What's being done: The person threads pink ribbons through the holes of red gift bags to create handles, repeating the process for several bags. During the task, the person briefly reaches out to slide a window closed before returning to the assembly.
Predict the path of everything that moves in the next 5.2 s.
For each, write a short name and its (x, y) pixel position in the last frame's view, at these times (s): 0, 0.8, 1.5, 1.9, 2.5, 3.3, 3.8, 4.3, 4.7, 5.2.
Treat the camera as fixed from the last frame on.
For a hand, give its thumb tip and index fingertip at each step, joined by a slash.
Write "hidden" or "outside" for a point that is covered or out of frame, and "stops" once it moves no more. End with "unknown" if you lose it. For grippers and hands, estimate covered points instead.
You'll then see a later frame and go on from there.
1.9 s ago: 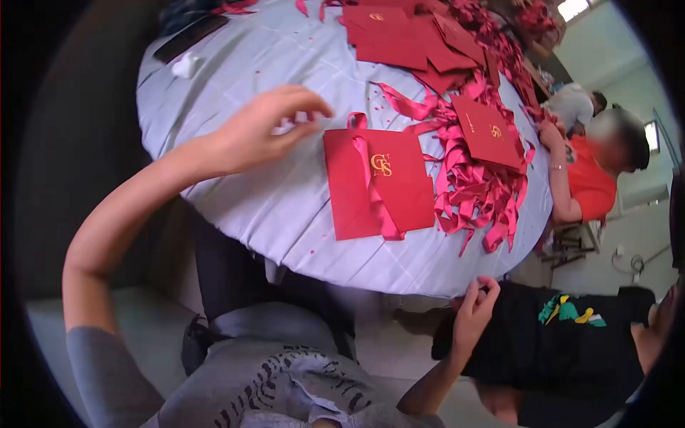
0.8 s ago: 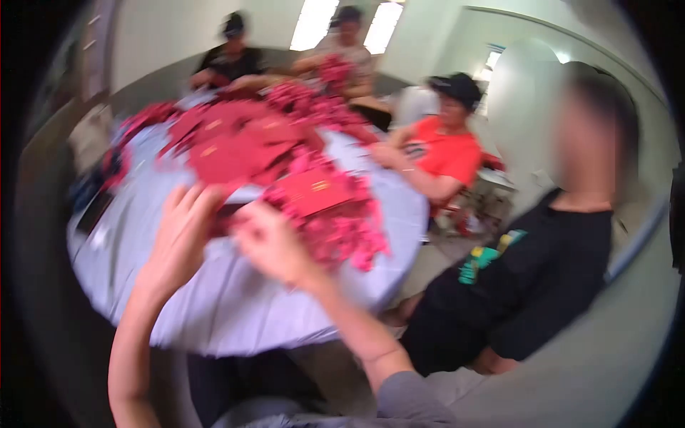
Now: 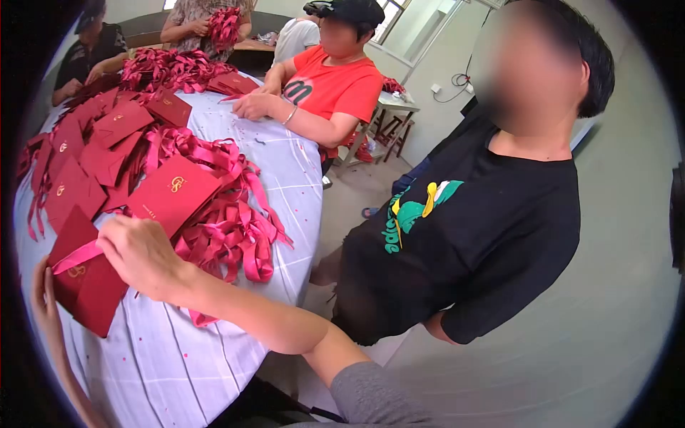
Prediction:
red gift bag: (88, 274) (92, 289) (84, 300) (88, 295) (91, 297) (94, 302) (98, 314) (97, 318) (95, 305) (99, 294)
pink ribbon: (77, 257) (88, 236) (99, 298) (101, 299) (111, 307) (126, 310) (123, 302) (109, 279) (111, 209) (92, 215)
left hand: (45, 275)/(44, 260) (52, 280)/(51, 269) (69, 262)/(66, 243) (72, 255)/(75, 236) (77, 253)/(76, 235) (83, 273)/(78, 255) (81, 273)/(74, 260) (79, 276)/(74, 256) (81, 272)/(74, 261) (98, 287)/(80, 263)
right hand: (104, 241)/(110, 242) (133, 179)/(128, 166) (81, 249)/(86, 249) (91, 252)/(96, 258) (97, 253)/(102, 260) (94, 241)/(99, 229) (88, 245)/(100, 251) (73, 227)/(78, 236) (109, 144)/(102, 154) (88, 231)/(82, 235)

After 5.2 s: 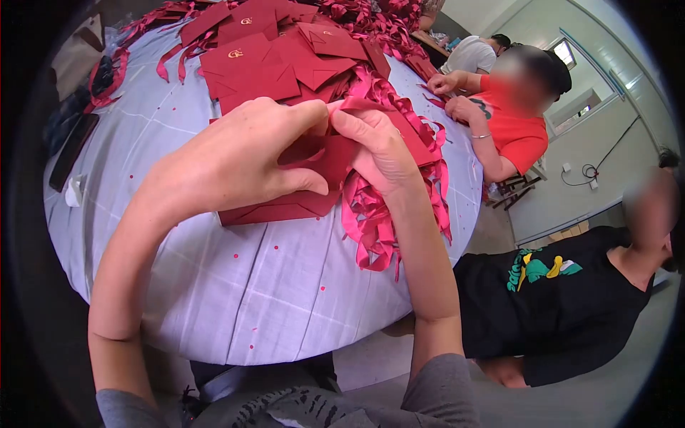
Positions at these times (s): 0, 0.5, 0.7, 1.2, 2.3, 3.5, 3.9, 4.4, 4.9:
red gift bag: (300, 182) (304, 182) (294, 184) (302, 200) (263, 251) (242, 251) (245, 251) (253, 253) (209, 212)
pink ribbon: (362, 107) (369, 116) (370, 120) (309, 161) (263, 196) (252, 215) (251, 211) (251, 211) (273, 173)
left hand: (317, 176)/(306, 137) (313, 151)/(311, 139) (301, 147)/(301, 134) (234, 99)/(239, 106) (232, 161)/(221, 150) (314, 325)/(326, 251) (314, 325)/(329, 250) (305, 333)/(317, 293) (152, 259)/(174, 161)
right hand: (341, 115)/(319, 112) (342, 114)/(326, 118) (337, 112)/(328, 126) (365, 113)/(350, 128) (293, 158)/(279, 173) (265, 191)/(257, 180) (267, 178)/(265, 162) (326, 136)/(326, 132) (284, 155)/(262, 177)

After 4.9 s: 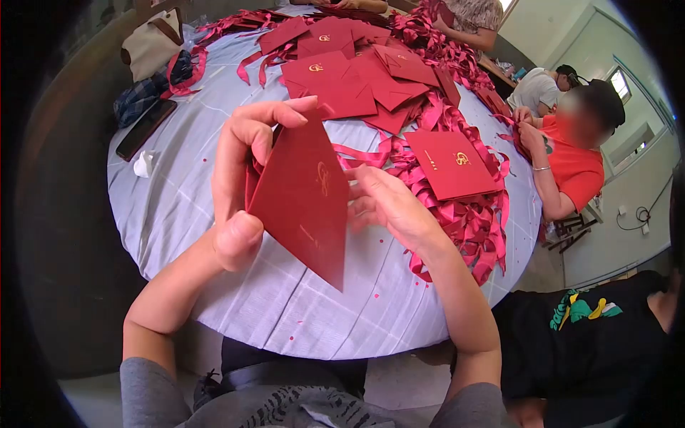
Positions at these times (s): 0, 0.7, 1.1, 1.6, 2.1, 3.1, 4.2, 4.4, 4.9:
red gift bag: (303, 193) (345, 185) (341, 184) (357, 196) (304, 134) (330, 185) (315, 208) (311, 206) (330, 178)
pink ribbon: (350, 180) (389, 135) (321, 128) (316, 134) (307, 70) hidden hidden (323, 133) (313, 134)
pink ribbon: hidden hidden hidden hidden (422, 193) (365, 183) (360, 194) (361, 193) (365, 189)
left hand: (248, 215)/(271, 147) (306, 154)/(324, 129) (306, 160)/(331, 138) (310, 175)/(322, 160) (265, 114)/(259, 106) (297, 155)/(311, 142) (306, 163)/(316, 155) (305, 169)/(317, 154) (304, 181)/(324, 159)
right hand: (363, 164)/(339, 183) (397, 157)/(401, 144) (373, 178)/(373, 139) (373, 187)/(388, 181) (428, 185)/(424, 176) (361, 177)/(357, 177) (334, 185)/(344, 191) (333, 185)/(343, 194) (336, 182)/(339, 192)

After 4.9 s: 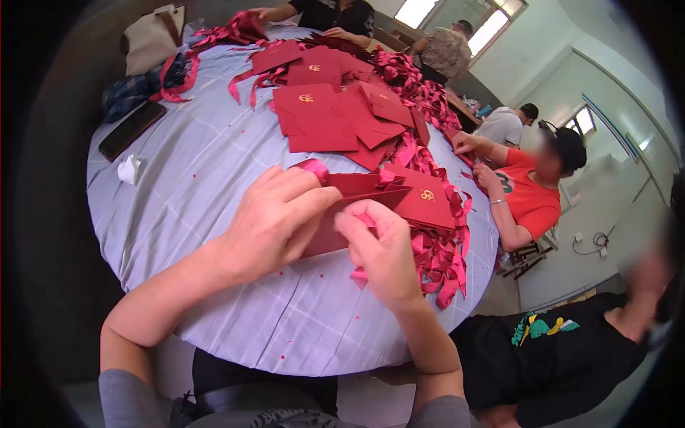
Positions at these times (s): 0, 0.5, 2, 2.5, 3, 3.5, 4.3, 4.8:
red gift bag: (337, 214) (373, 206) (347, 237) (360, 230) (370, 233) (376, 242) (361, 233) (379, 237)
pink ribbon: (312, 169) (321, 172) (325, 178) (328, 180) (323, 180) (325, 178) (328, 174) (354, 187)
pink ribbon: (364, 225) (354, 226) (365, 253) (353, 242) (343, 184) (327, 170) (339, 250) (334, 244)
left hand: (312, 214)/(335, 197) (319, 208)/(342, 197) (324, 219)/(341, 204) (324, 224)/(345, 213) (333, 231)/(360, 209) (333, 234)/(352, 224) (321, 210)/(324, 194) (344, 217)/(357, 206)
right hand: (339, 217)/(340, 226) (338, 218)/(347, 222) (353, 205)/(357, 209) (348, 146)/(347, 152) (346, 88)/(344, 97) (341, 88)/(346, 91) (491, 364)/(499, 341) (335, 275)/(351, 250)

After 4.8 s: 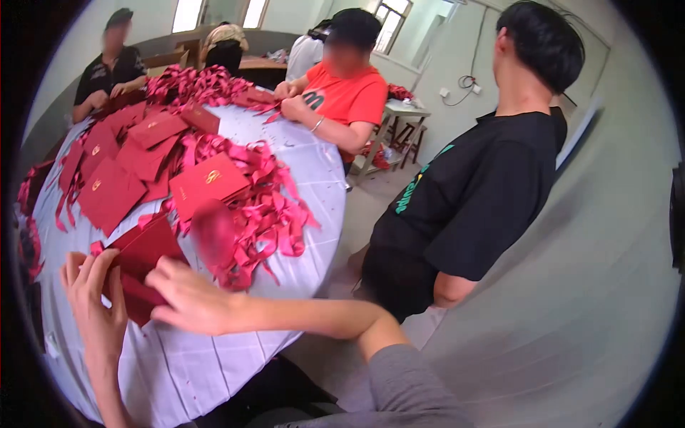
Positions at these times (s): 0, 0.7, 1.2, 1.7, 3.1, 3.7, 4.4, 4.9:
red gift bag: (144, 262) (137, 248) (119, 269) (114, 281) (120, 268) stops
pink ribbon: (97, 248) hidden hidden hidden (82, 247) stops
pink ribbon: (139, 289) (139, 284) (156, 264) (111, 251) (148, 297) (147, 288) (152, 292) (145, 284)
left hand: (110, 271)/(108, 258) (97, 249)/(102, 230) (99, 257)/(100, 240) (98, 247)/(99, 231) (114, 258)/(113, 245) (119, 257)/(117, 242) (115, 257)/(118, 241) (116, 257)/(109, 240)
right hand: (160, 311)/(154, 283) (166, 302)/(170, 299) (207, 272)/(203, 262) (140, 197)/(123, 200) (126, 245)/(135, 252) (134, 240)/(140, 246) (131, 246)/(136, 252) (136, 221)/(137, 209)

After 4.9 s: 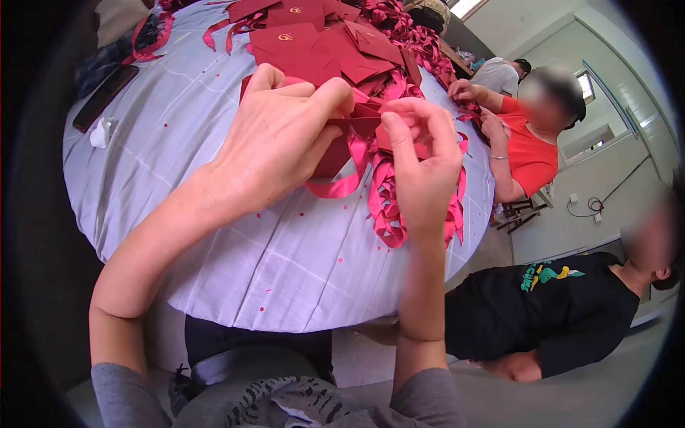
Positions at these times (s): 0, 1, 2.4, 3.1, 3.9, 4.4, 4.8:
red gift bag: (334, 144) (348, 153) (361, 153) (363, 149) (333, 199) (316, 200) (307, 200)
pink ribbon: (294, 81) (309, 88) (314, 91) (323, 99) hidden hidden hidden
pink ribbon: (345, 182) (362, 114) (383, 100) (415, 116) (377, 116) (361, 124) (354, 127)
left hand: (326, 126)/(342, 105) (332, 142)/(343, 130) (349, 159)/(347, 150) (354, 175)/(342, 170) (353, 173)/(322, 171) (349, 167)/(316, 166) (343, 169)/(317, 166)
right hand: (386, 118)/(397, 110) (371, 81)/(366, 83) (385, 101)/(375, 89) (452, 80)/(443, 92) (393, 104)/(381, 108) (378, 100)/(372, 114) (373, 103)/(365, 113)

